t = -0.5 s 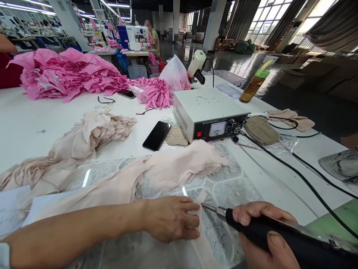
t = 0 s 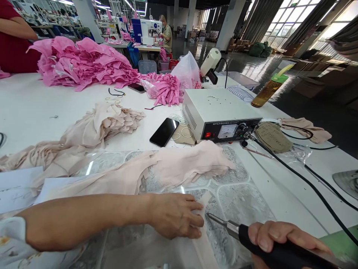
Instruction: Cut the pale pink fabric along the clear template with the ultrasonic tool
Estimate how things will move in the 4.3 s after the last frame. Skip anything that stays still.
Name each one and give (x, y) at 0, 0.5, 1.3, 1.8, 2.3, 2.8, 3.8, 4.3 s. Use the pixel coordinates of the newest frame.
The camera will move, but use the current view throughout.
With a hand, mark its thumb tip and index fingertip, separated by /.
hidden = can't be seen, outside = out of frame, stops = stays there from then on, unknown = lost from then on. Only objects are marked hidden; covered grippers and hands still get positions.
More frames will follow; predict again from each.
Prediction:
black handheld ultrasonic tool: (280, 244) (273, 244) (288, 264) (288, 267) (290, 268) (291, 268) (291, 264) (290, 262)
left hand: (189, 234)/(193, 234) (189, 233)/(194, 234) (189, 232)/(194, 232) (190, 232)/(195, 232) (188, 232)/(196, 232) (188, 232)/(198, 232) (186, 238)/(204, 242) (188, 238)/(204, 242)

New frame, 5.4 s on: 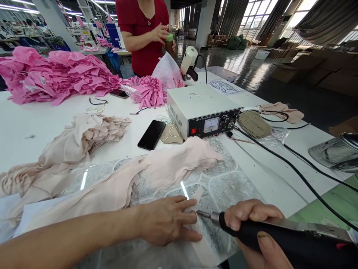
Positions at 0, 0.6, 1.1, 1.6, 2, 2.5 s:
black handheld ultrasonic tool: (266, 234) (261, 242) (263, 253) (260, 253) (264, 252) outside
pale pink fabric piece: (169, 250) (168, 254) (169, 258) (169, 258) (168, 257) (168, 249)
left hand: (184, 237)/(199, 238) (183, 238)/(200, 239) (184, 238)/(199, 240) (184, 238)/(198, 240) (183, 239)/(199, 241) (178, 226)/(196, 225)
right hand: (266, 231)/(258, 222) (271, 244)/(259, 231) (282, 254)/(266, 239) (276, 254)/(260, 241) (276, 252)/(265, 245) outside/(282, 254)

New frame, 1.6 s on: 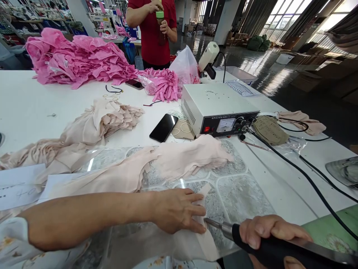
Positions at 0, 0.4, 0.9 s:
black handheld ultrasonic tool: (274, 248) (278, 248) outside
pale pink fabric piece: (173, 242) (172, 241) (174, 234)
left hand: (189, 227)/(202, 231) (188, 227)/(203, 231) (185, 215)/(202, 217)
right hand: (293, 251)/(275, 238) (292, 250)/(279, 242) outside/(296, 253)

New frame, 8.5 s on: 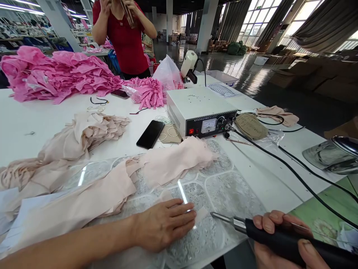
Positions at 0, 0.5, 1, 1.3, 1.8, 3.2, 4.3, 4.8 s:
black handheld ultrasonic tool: (282, 241) (281, 240) (277, 236) (274, 235) (266, 229) (263, 233) (256, 246) (256, 248)
pale pink fabric piece: (144, 252) (143, 252) (143, 252) (142, 252) (141, 254) (139, 255) stops
left hand: (184, 236)/(196, 225) (184, 237)/(196, 224) (184, 237)/(196, 225) (184, 237)/(195, 224) (184, 236)/(193, 224) (183, 239)/(188, 231) stops
right hand: (302, 239)/(291, 226) (299, 238)/(288, 225) (292, 233)/(282, 222) (284, 230)/(280, 224) (276, 226)/(275, 225) (274, 229)/(274, 226) (268, 239)/(266, 240) (268, 243)/(266, 242)

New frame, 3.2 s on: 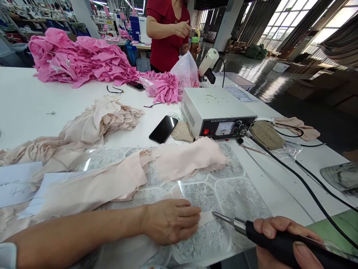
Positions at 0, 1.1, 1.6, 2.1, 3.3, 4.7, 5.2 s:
black handheld ultrasonic tool: (281, 243) (278, 255) (277, 257) (305, 259) (304, 235) (267, 251) (263, 257)
pale pink fabric piece: (148, 242) (147, 242) (146, 243) (149, 242) (157, 223) (149, 232) (148, 232)
left hand: (192, 235)/(196, 228) (193, 234)/(196, 228) (192, 234)/(197, 227) (195, 227)/(203, 226) (190, 218)/(202, 218) (194, 224)/(200, 226) (194, 227)/(199, 227)
right hand: (295, 241)/(293, 238) (295, 251)/(288, 251) (294, 254)/(288, 252) (288, 240)/(289, 234) (286, 217)/(282, 211) (276, 245)/(273, 240) (274, 253)/(269, 249)

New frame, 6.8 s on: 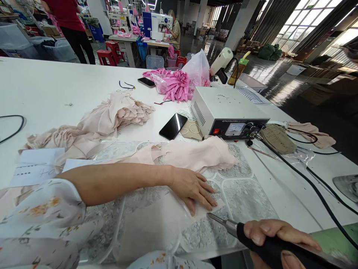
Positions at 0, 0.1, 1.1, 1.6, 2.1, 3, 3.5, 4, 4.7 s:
black handheld ultrasonic tool: hidden hidden (285, 241) (277, 246) (267, 252) outside outside outside (325, 250)
pale pink fabric piece: (159, 220) (159, 220) (159, 221) (158, 224) (156, 225) (185, 227) (195, 224) (194, 226) (199, 229)
left hand: (193, 214)/(208, 220) (193, 214)/(208, 219) (190, 211)/(183, 218) (195, 217)/(186, 223) (193, 215)/(184, 221) (188, 247)/(193, 224) (194, 239)/(203, 223) (194, 239)/(201, 225) (201, 233)/(206, 225)

